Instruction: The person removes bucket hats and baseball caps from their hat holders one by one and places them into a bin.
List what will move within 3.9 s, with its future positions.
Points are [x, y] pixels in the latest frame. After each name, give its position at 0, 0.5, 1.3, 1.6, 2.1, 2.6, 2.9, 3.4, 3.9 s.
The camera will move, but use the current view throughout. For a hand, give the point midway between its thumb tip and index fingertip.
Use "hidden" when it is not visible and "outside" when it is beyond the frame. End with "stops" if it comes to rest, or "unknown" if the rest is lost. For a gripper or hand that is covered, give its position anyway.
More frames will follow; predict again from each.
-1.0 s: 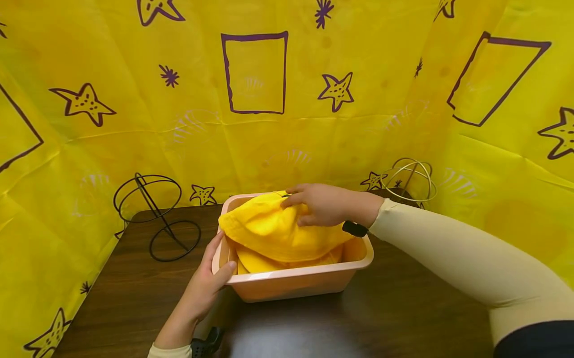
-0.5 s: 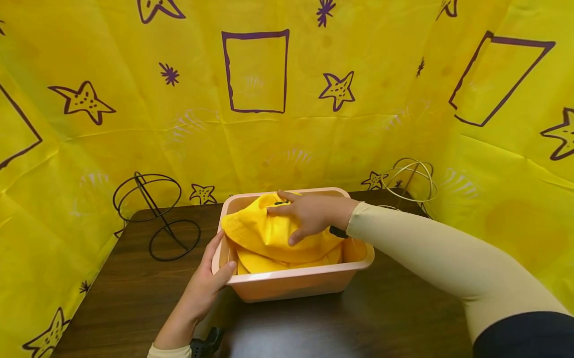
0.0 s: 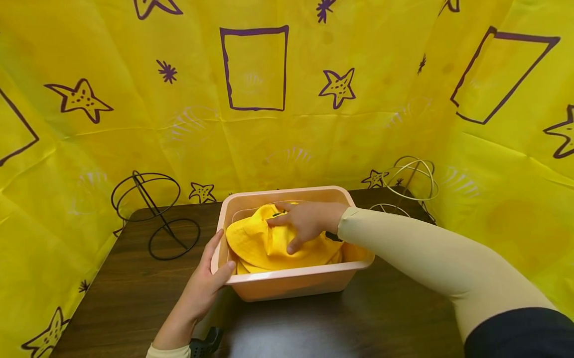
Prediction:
right hand: [272, 240] [272, 251] [272, 258] [272, 262] [271, 263] [269, 262] [269, 260] [284, 254] unknown

